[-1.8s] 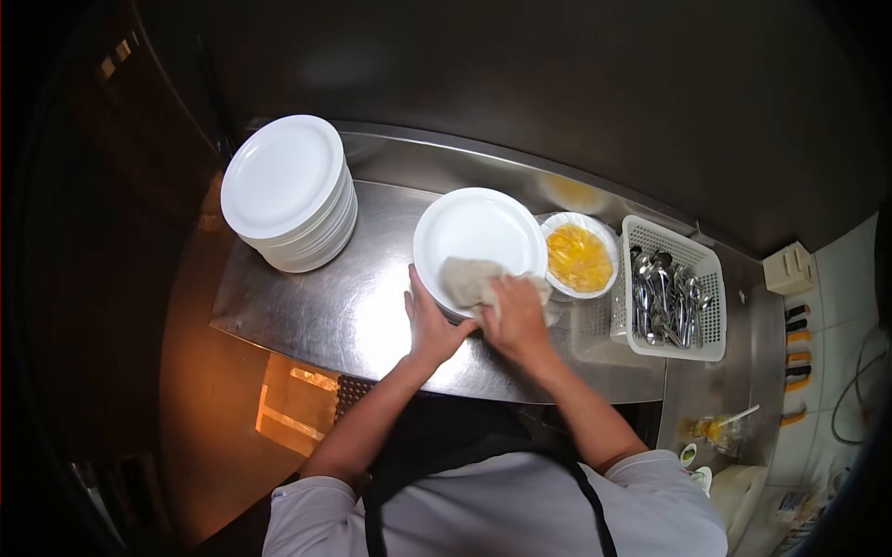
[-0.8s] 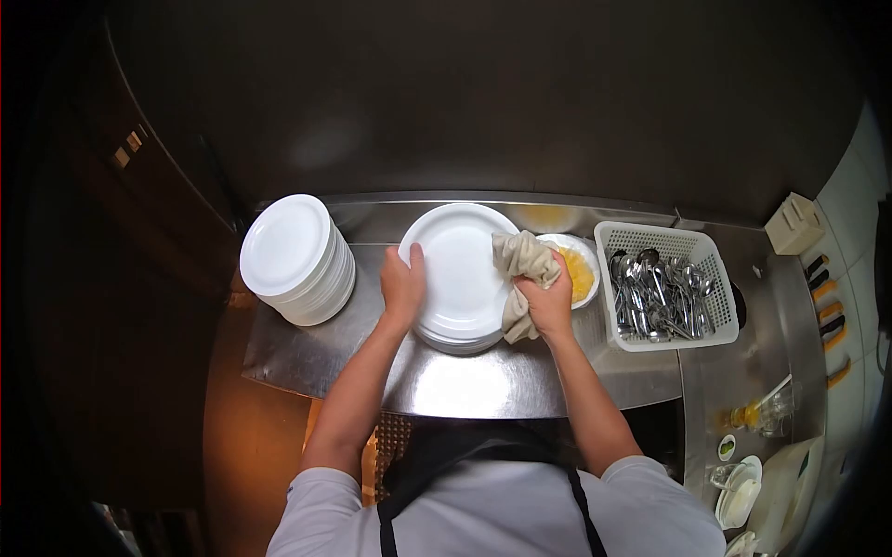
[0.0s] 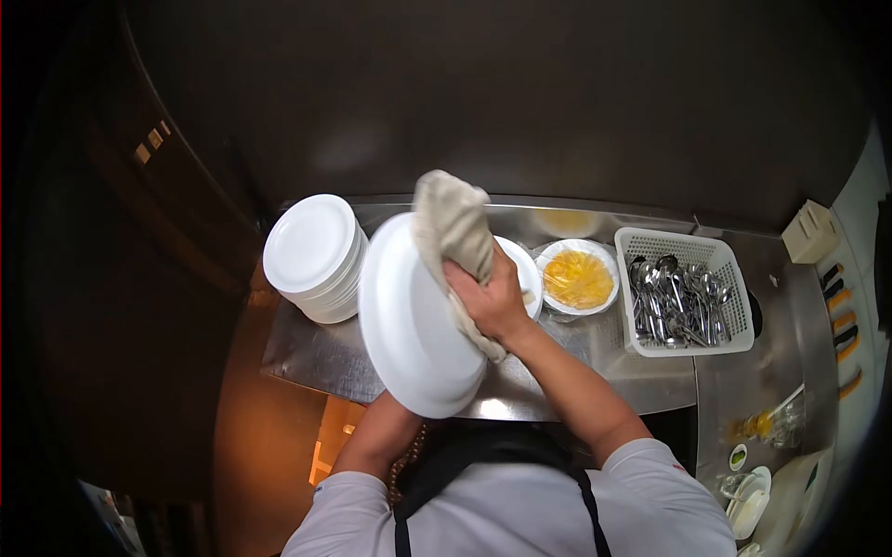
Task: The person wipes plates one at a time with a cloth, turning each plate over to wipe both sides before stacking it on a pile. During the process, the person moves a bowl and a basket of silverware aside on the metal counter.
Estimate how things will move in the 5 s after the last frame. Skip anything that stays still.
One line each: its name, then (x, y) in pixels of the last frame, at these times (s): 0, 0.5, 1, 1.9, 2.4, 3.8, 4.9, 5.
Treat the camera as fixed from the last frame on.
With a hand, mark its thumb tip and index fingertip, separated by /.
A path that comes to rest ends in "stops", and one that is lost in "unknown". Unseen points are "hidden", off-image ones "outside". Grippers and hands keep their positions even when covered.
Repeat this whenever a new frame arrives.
beige cloth: (454, 237) (406, 261) (531, 271) (440, 242) (523, 244) (481, 302) (441, 313) (460, 324)
white plate: (421, 316) (429, 350) (450, 265) (489, 327) (289, 263) (310, 244) stops
left hand: (441, 289)/(461, 294) (431, 304)/(455, 311) (398, 223)/(393, 230) (440, 340)/(448, 315) (277, 292)/(266, 279) (401, 330)/(391, 309) (424, 307)/(430, 291) (424, 299)/(424, 279)
right hand: (440, 284)/(450, 231) (418, 292)/(416, 246) (493, 296)/(511, 271) (466, 274)/(442, 229) (509, 254)/(519, 230) (494, 323)/(487, 292) (441, 339)/(446, 311) (468, 347)/(465, 319)

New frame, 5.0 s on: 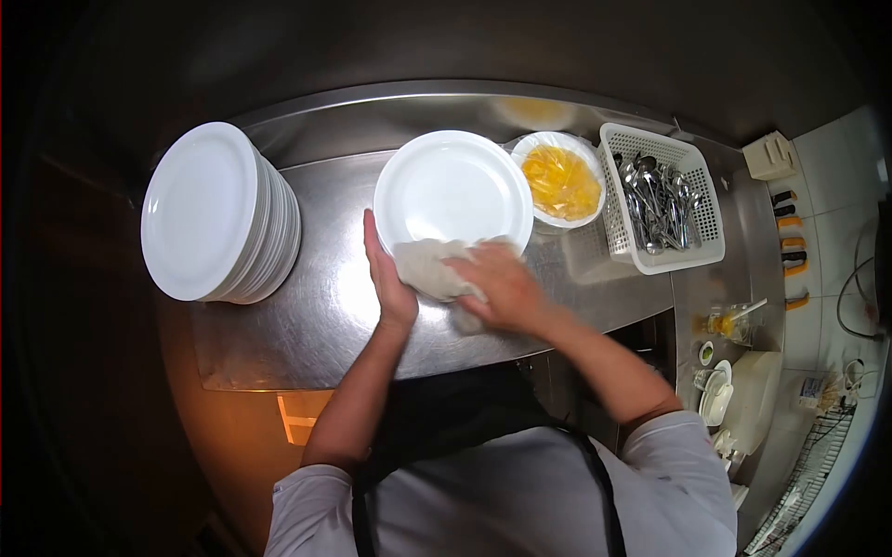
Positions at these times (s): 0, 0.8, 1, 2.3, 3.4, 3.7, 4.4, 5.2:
beige cloth: (442, 270) (385, 224) (433, 266) (404, 375) (520, 223) (581, 184) (570, 50) (542, 183)
white plate: (454, 203) (454, 203) (454, 203) (394, 212) (416, 193) (463, 115) (411, 282) (182, 236)
left hand: (384, 245)/(373, 212) (326, 242)/(363, 200) (325, 210)/(370, 180) (406, 186)/(430, 197) (360, 116)/(361, 142) (421, 192)/(379, 142) (328, 313)/(302, 249) (168, 292)/(146, 282)
right hand: (460, 298)/(448, 263) (388, 254)/(377, 212) (446, 298)/(433, 254) (427, 371)/(438, 293) (475, 280)/(498, 209) (547, 180)/(541, 157) (538, 91)/(527, 49) (532, 192)/(530, 164)

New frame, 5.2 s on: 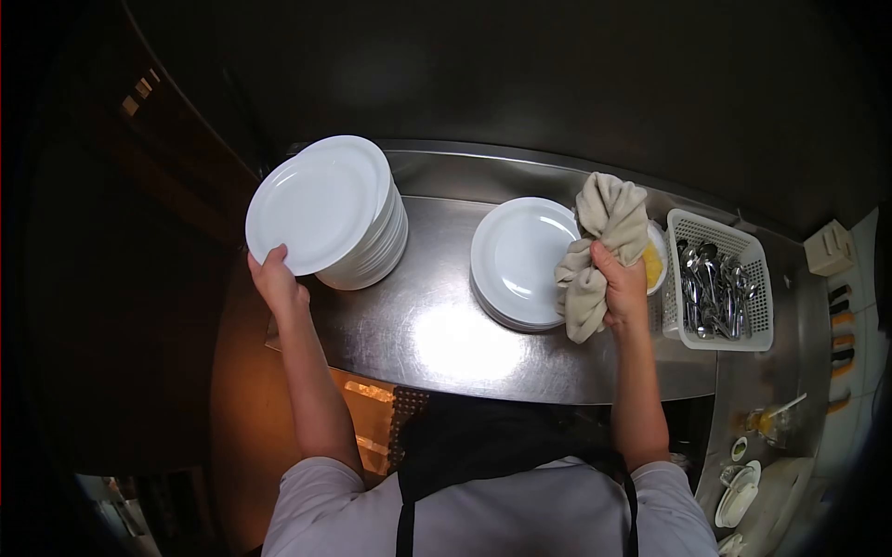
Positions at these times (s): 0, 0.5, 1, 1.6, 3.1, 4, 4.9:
beige cloth: (604, 240) (577, 212) (532, 300) (491, 266) (507, 289) (622, 254) (482, 354)
white plate: (312, 210) (346, 191) stops
white plate: (530, 260) (530, 260) (530, 260) (530, 260) (530, 260) (531, 253) (500, 226)
left hand: (282, 246)/(263, 232) (378, 264)/(327, 244) (529, 329)/(480, 273) (539, 326)/(488, 277) (522, 325)/(497, 275) (508, 207)/(501, 222) (494, 274)/(508, 279)
right hand: (594, 244)/(597, 225) (566, 236)/(595, 204) (549, 321)/(539, 283) (503, 281)/(495, 250) (521, 323)/(515, 285) (615, 273)/(636, 232) (519, 389)/(503, 338)

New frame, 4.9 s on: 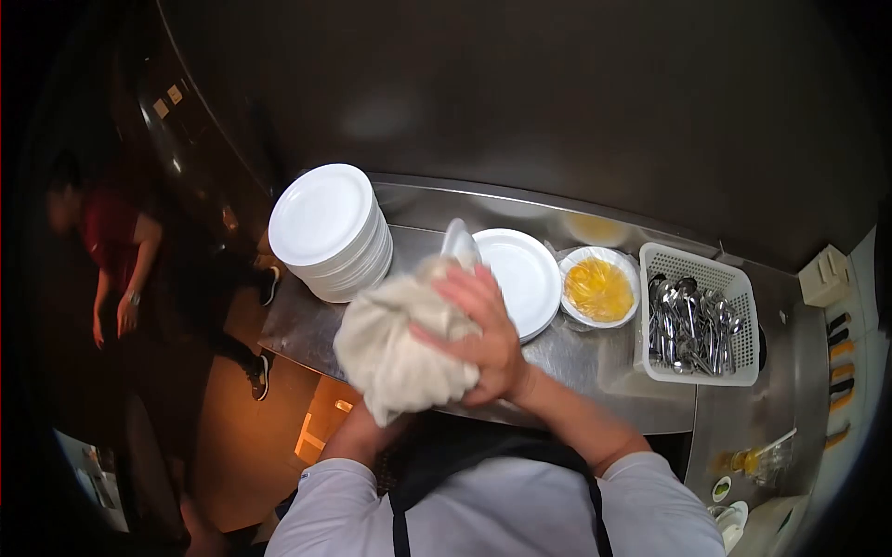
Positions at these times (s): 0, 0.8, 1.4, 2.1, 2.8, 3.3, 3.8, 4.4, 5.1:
beige cloth: (401, 341) (548, 282) (438, 201) (551, 257) (511, 235) (503, 292) (484, 237) (520, 289) (531, 298)
white plate: (457, 251) (495, 223) (475, 343) (289, 242) (320, 209) stops
white plate: (513, 281) (513, 281) (513, 281) (513, 281) (513, 281) (513, 281) (513, 281) (513, 281) (504, 239)
left hand: (450, 292)/(468, 301) (460, 258)/(431, 220) (437, 323)/(437, 296) (279, 269)/(257, 262) (455, 336)/(410, 304) (485, 341)/(441, 295) (490, 340)/(442, 296) (445, 284)/(436, 269) (482, 235)/(470, 238)
right hand: (436, 380)/(417, 328) (537, 255)/(537, 247) (451, 249)/(445, 200) (550, 252)/(550, 239) (497, 264)/(523, 231) (521, 314)/(516, 286) (490, 250)/(492, 227) (520, 315)/(533, 289) (530, 329)/(558, 280)

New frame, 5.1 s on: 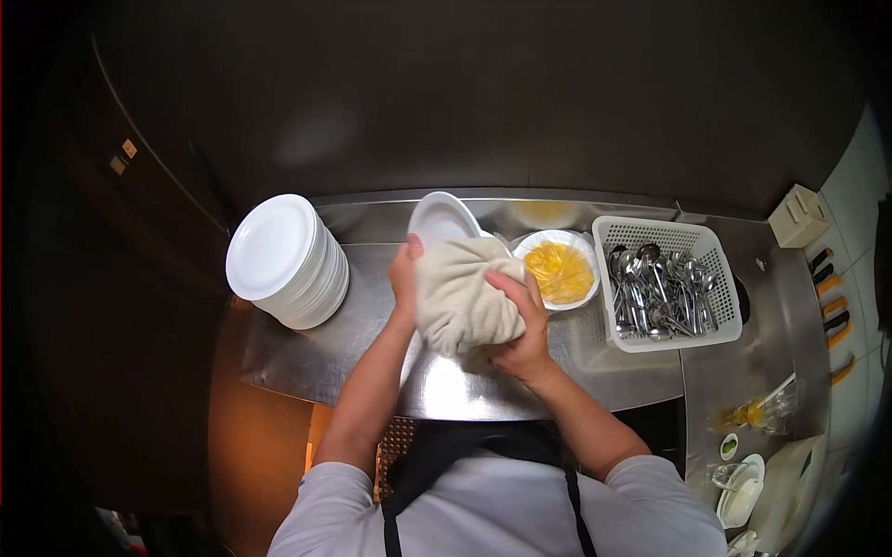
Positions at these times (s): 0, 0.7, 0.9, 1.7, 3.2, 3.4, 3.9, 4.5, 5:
beige cloth: (467, 294) (411, 277) (345, 377) (498, 276) (488, 249) (490, 253) (467, 227) (451, 267) (443, 248)
white plate: (445, 240) (373, 315) (387, 294) (424, 248) (251, 270) (257, 255) (270, 245) stops
left hand: (425, 239)/(416, 245) (413, 293)/(420, 297) (411, 297)/(420, 305) (356, 218)/(340, 204) (240, 301)/(226, 291) (249, 287)/(233, 280) (386, 321)/(336, 302) (456, 340)/(434, 318) (451, 339)/(434, 320)
right hand: (474, 324)/(488, 271) (405, 314)/(413, 274) (379, 402)/(357, 362) (473, 264)/(474, 251) (486, 236)/(480, 231) (483, 245)/(483, 235) (457, 258)/(481, 224) (464, 291)/(463, 263) (451, 263)/(452, 245)

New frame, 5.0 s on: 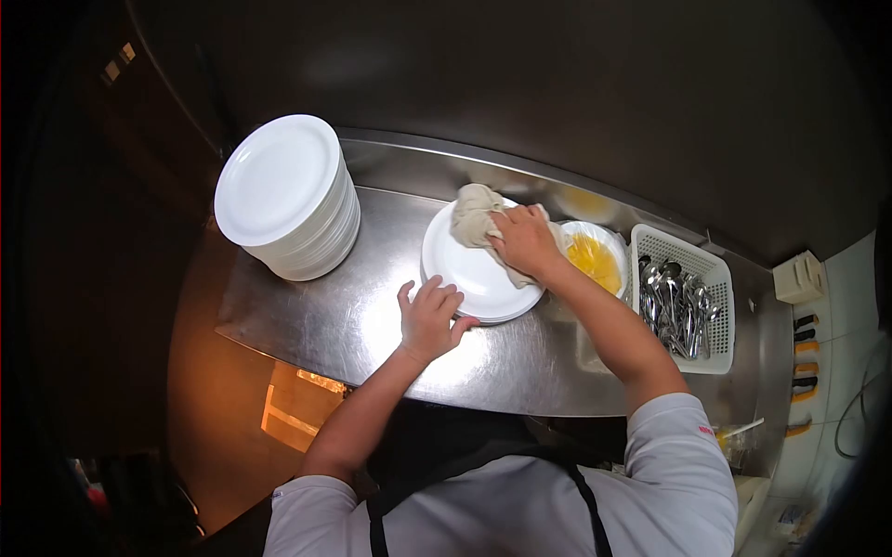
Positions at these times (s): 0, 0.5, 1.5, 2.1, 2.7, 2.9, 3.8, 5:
beige cloth: (482, 219) (477, 265) (488, 292) (529, 269) (480, 313) (485, 234) (455, 241) (528, 334)
white plate: (484, 260) (484, 260) (484, 260) (499, 253) (430, 241) (420, 302) (437, 335) hidden
left hand: (474, 323)/(460, 298) (469, 316)/(432, 278) (430, 278)/(406, 248) (452, 221)/(438, 216) (460, 252)/(479, 260) (447, 260)/(474, 266) (464, 303)/(493, 337) (479, 359)/(508, 393)
right hand: (489, 238)/(492, 217) (490, 258)/(491, 250) (503, 319)/(498, 288) (523, 302)/(549, 273) (472, 356)/(497, 289) (478, 274)/(485, 230) (464, 276)/(477, 224) (483, 430)/(453, 427)

